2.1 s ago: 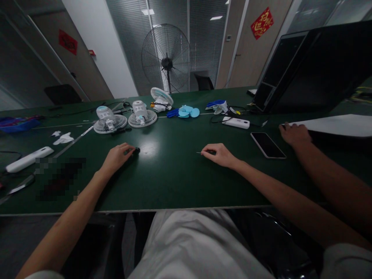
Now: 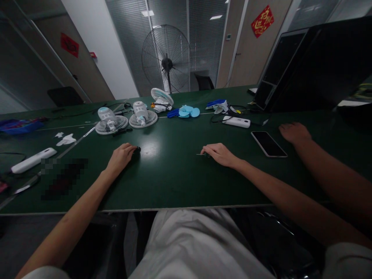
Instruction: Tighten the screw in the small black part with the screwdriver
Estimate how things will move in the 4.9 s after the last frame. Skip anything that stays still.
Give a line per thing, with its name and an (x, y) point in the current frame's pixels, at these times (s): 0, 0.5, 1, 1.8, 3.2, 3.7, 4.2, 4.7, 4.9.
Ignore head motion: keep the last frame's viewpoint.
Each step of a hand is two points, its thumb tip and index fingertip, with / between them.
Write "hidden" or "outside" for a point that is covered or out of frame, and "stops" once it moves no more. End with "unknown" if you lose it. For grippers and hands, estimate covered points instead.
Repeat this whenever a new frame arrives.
small black-handled screwdriver: (208, 154) (207, 155) (205, 157) (204, 164) (203, 158) stops
small black plastic part: (137, 151) (137, 150) (180, 164) (185, 165) (184, 164) (168, 161) (114, 149) stops
left hand: (135, 151)/(139, 150) (141, 151)/(140, 149) (185, 169)/(186, 166) (190, 169)/(189, 166) (189, 169)/(189, 165) (170, 163)/(171, 161) (118, 151)/(114, 148) (120, 151)/(117, 149) (120, 152)/(116, 150)
right hand: (204, 149)/(202, 155) (207, 149)/(198, 149) (199, 160)/(197, 160) (199, 166)/(198, 167) (197, 160)/(196, 160) stops

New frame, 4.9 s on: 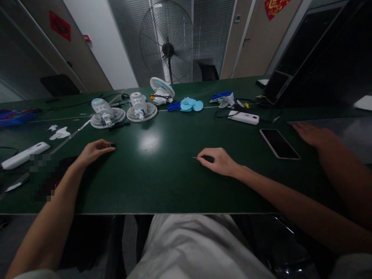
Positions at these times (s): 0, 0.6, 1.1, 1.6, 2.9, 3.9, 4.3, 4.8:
small black plastic part: (111, 146) (111, 146) (140, 149) (189, 163) (187, 164) (162, 160) (117, 143) (117, 144)
left hand: (115, 149)/(112, 146) (115, 149)/(113, 144) (144, 153)/(144, 146) (190, 168)/(194, 158) (190, 168)/(191, 165) (162, 162)/(165, 159) (118, 146)/(117, 142) (109, 148)/(109, 146)
right hand: (200, 161)/(197, 159) (200, 161)/(197, 160) (200, 161)/(197, 160) (202, 163)/(199, 163) (203, 165)/(201, 166) (204, 158)/(202, 158) stops

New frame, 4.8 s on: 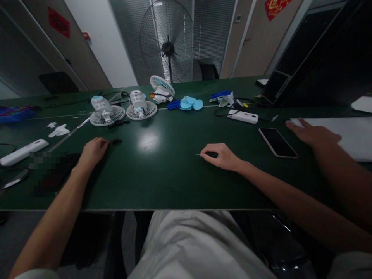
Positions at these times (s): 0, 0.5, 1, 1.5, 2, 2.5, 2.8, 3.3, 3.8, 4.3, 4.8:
small black plastic part: (116, 142) (116, 142) (116, 142) (116, 142) (116, 142) (116, 141) (116, 141) (116, 141) (116, 140) (118, 141) (172, 154)
left hand: (109, 145)/(109, 144) (113, 138)/(113, 136) (113, 138)/(114, 136) (111, 138)/(109, 135) (110, 139)/(110, 135) unknown

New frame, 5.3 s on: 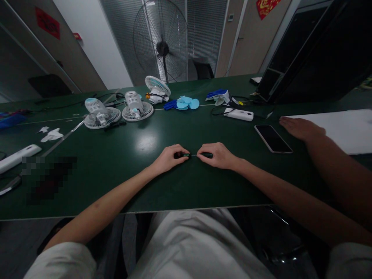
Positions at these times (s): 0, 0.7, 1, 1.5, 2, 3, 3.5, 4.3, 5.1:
small black plastic part: (184, 155) (184, 155) (184, 156) (158, 152) (120, 142) stops
left hand: (187, 158)/(190, 156) (188, 160)/(191, 156) (187, 159)/(191, 156) (158, 153)/(162, 150) (122, 144)/(120, 139) (117, 139)/(118, 136) (123, 141)/(122, 137) stops

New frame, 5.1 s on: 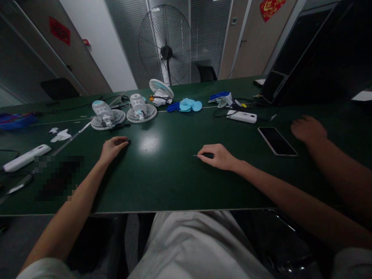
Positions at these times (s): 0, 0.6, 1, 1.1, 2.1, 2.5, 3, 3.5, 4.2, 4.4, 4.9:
small black plastic part: (126, 143) (183, 159) (184, 160) (185, 160) (174, 162) (125, 143) (121, 144) stops
left hand: (130, 143)/(127, 139) (187, 163)/(189, 157) (188, 164)/(190, 159) (189, 164)/(189, 160) (176, 165)/(179, 162) (129, 146)/(129, 142) (113, 147)/(112, 146) (115, 141)/(113, 139) (120, 143)/(121, 141) stops

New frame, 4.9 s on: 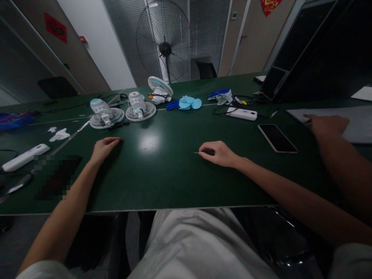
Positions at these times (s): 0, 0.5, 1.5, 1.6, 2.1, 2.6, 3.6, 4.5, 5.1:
small black plastic part: (119, 141) (167, 148) (185, 155) (185, 155) (186, 155) (185, 155) (164, 156) (121, 142) (121, 142)
left hand: (120, 141)/(119, 139) (168, 149)/(170, 147) (187, 157)/(192, 154) (188, 157)/(192, 154) (188, 157)/(192, 154) (188, 158)/(192, 154) (164, 158)/(170, 155) (117, 147)/(115, 147) (114, 146)/(115, 145)

